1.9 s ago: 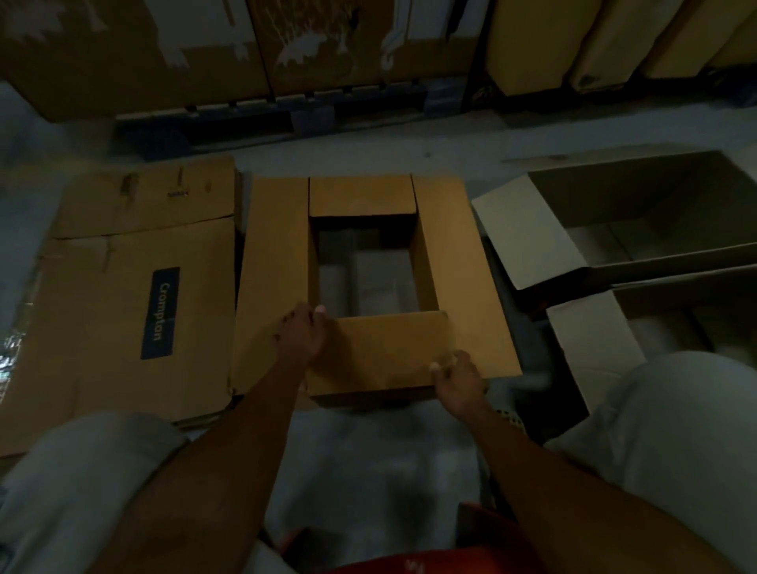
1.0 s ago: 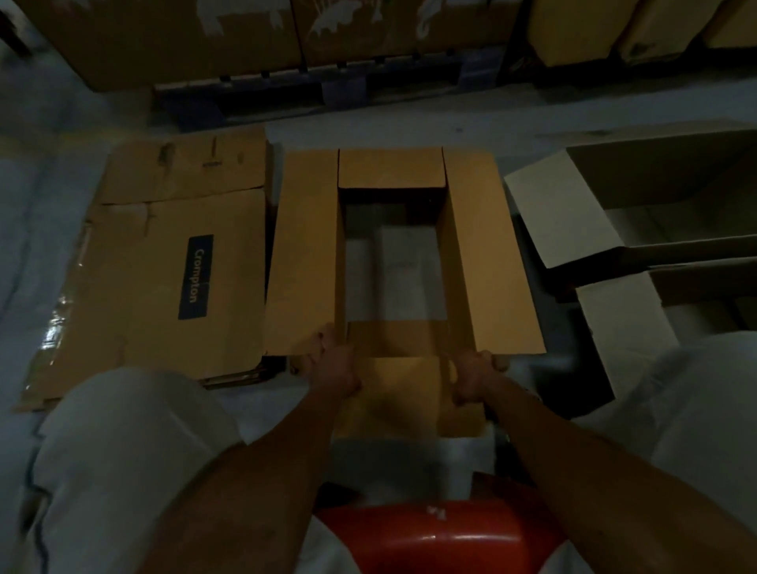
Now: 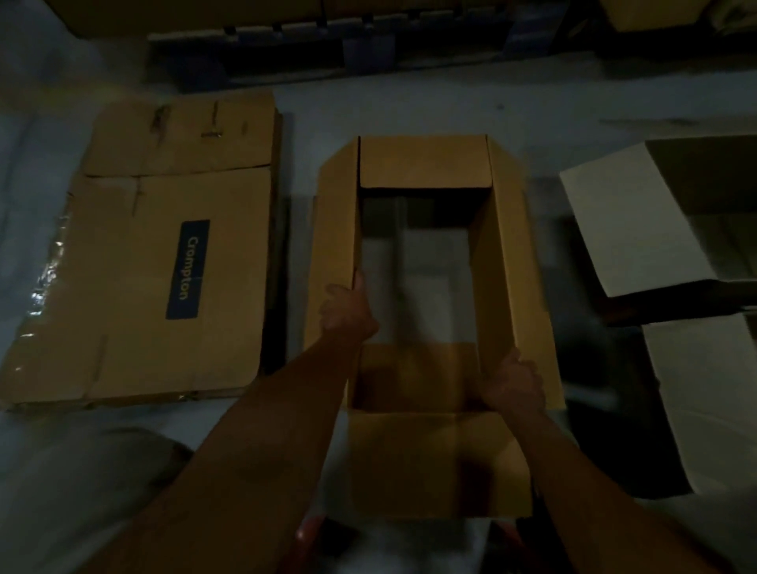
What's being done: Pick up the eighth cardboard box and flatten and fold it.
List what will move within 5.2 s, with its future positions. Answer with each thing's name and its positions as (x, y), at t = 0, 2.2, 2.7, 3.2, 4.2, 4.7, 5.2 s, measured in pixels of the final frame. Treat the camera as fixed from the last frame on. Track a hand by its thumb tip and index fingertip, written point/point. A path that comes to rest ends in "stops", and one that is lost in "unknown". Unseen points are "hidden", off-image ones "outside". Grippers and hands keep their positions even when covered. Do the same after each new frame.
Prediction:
brown Crompton cardboard box: (428, 308) hidden (390, 310) (473, 275) hidden hidden hidden

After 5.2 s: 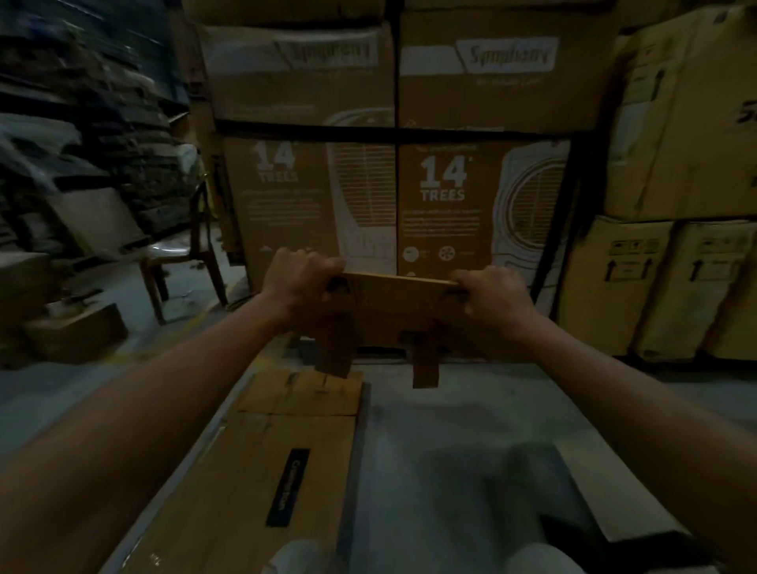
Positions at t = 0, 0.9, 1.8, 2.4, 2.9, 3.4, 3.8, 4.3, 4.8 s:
brown Crompton cardboard box: (396, 317) (259, 360) (255, 313) (254, 359) (276, 359) (266, 378) (277, 398) (275, 436) (272, 470)
left hand: (346, 281)/(331, 276) (208, 382)/(196, 374) (201, 323)/(202, 317) (190, 370)/(202, 361) (227, 384)/(232, 377) (195, 410)/(219, 387) (195, 472)/(223, 438) (188, 535)/(217, 501) outside/(191, 551)
right hand: (455, 292)/(450, 284) (319, 347)/(307, 331) (311, 287)/(308, 284) (316, 361)/(308, 358) (338, 363)/(327, 359) (313, 400)/(303, 391) (327, 436)/(312, 425) (313, 494)/(303, 477) (288, 571)/(285, 551)

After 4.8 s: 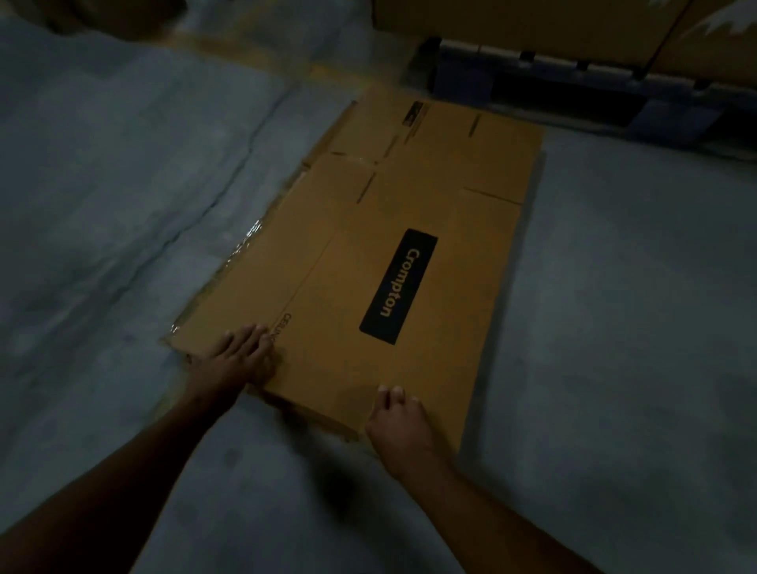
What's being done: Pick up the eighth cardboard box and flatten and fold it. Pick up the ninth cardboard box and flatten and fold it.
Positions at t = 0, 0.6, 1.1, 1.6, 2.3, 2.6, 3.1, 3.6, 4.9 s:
brown Crompton cardboard box: (378, 272) (379, 271) (392, 269) (457, 409) stops
left hand: (226, 374)/(257, 343) (260, 385)/(276, 346) (378, 371)/(387, 336) outside unknown
right hand: (389, 429)/(386, 393) (364, 433)/(377, 402) (431, 455)/(425, 383) outside unknown

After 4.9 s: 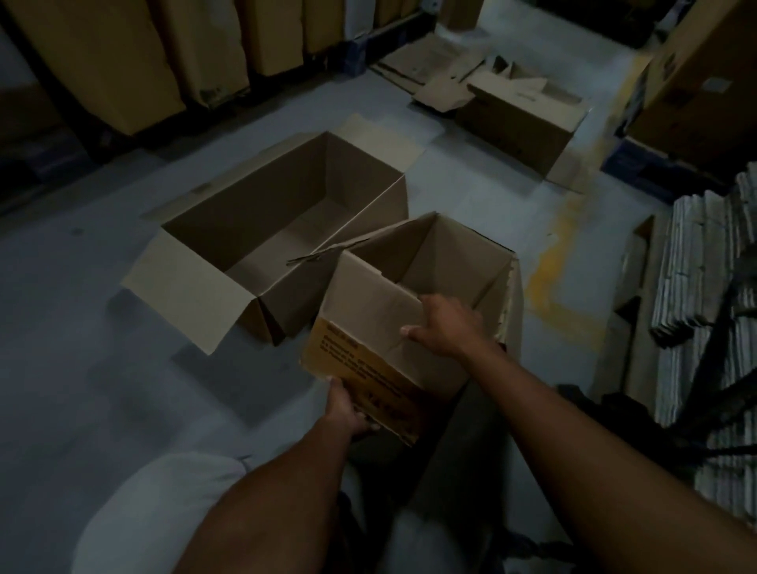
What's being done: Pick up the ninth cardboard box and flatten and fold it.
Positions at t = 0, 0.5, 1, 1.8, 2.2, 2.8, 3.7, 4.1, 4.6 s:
worn cardboard box with torn corrugated bottom: (414, 314) (428, 316) (318, 179) outside outside outside outside outside outside
left hand: (338, 367)/(363, 382) (357, 391)/(388, 391) (262, 353)/(309, 327) outside outside outside outside outside outside
right hand: (397, 328)/(412, 309) (390, 330)/(408, 307) (242, 282)/(234, 249) outside outside outside outside outside outside

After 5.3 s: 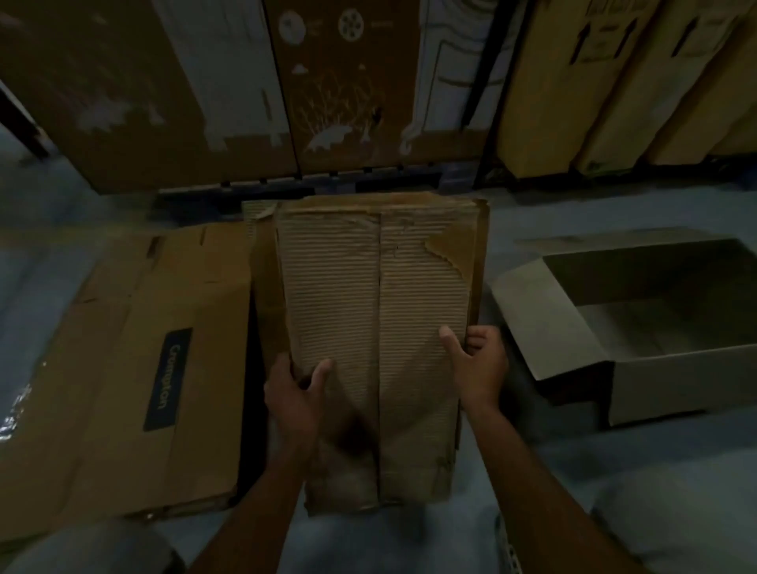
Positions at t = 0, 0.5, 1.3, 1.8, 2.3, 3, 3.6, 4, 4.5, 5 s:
worn cardboard box with torn corrugated bottom: (376, 343) (371, 310) (369, 333) (371, 346) (370, 350) (373, 355) (373, 359) (371, 360) (391, 354) (389, 354)
left hand: (328, 357)/(308, 354) (331, 358)/(314, 363) (334, 405)/(309, 399) (374, 450)/(303, 408) (365, 443)/(356, 423) (356, 461)/(364, 444) (373, 468)/(371, 458) (370, 466)/(364, 449) (374, 471)/(364, 450) (372, 470)/(363, 440)
right hand: (442, 329)/(462, 335) (419, 356)/(440, 363) (422, 411)/(431, 409) (401, 452)/(461, 401) (384, 442)/(401, 415) (396, 426)/(390, 400) (396, 467)/(405, 447) (430, 404)/(435, 404) (527, 409)/(512, 410) (460, 428)/(460, 407)

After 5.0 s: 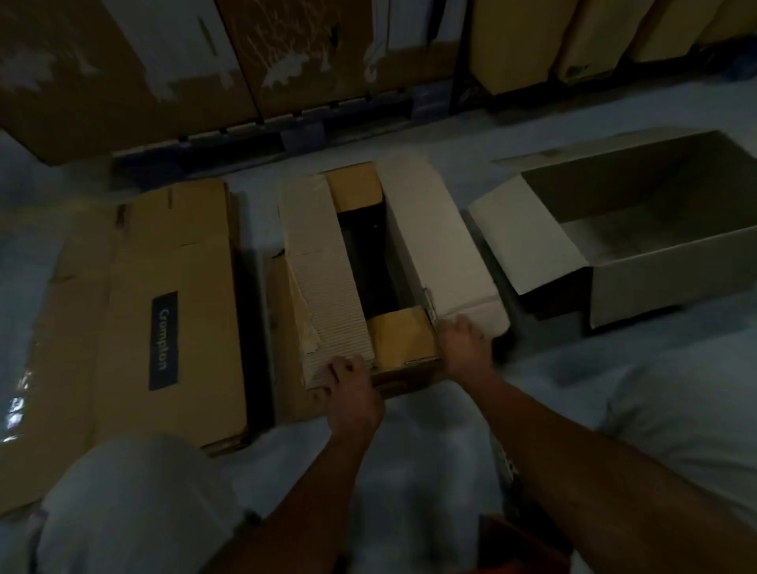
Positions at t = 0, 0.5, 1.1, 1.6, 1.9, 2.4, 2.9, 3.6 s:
worn cardboard box with torn corrugated bottom: (373, 284) (379, 282) (353, 297) (345, 285) (348, 283) (351, 283) (348, 305) (352, 291)
left hand: (369, 391)/(357, 367) (390, 396)/(374, 349) (293, 363)/(264, 326) (301, 373)/(302, 381) (330, 347)/(321, 351) (320, 318)/(308, 323) (316, 387)/(331, 377) (354, 399)/(351, 392)
right hand: (449, 344)/(447, 326) (431, 393)/(439, 338) (410, 385)/(412, 334) (404, 397)/(403, 354) (404, 399)/(399, 350) (417, 389)/(418, 348) (438, 316)/(439, 320) (425, 402)/(411, 347)

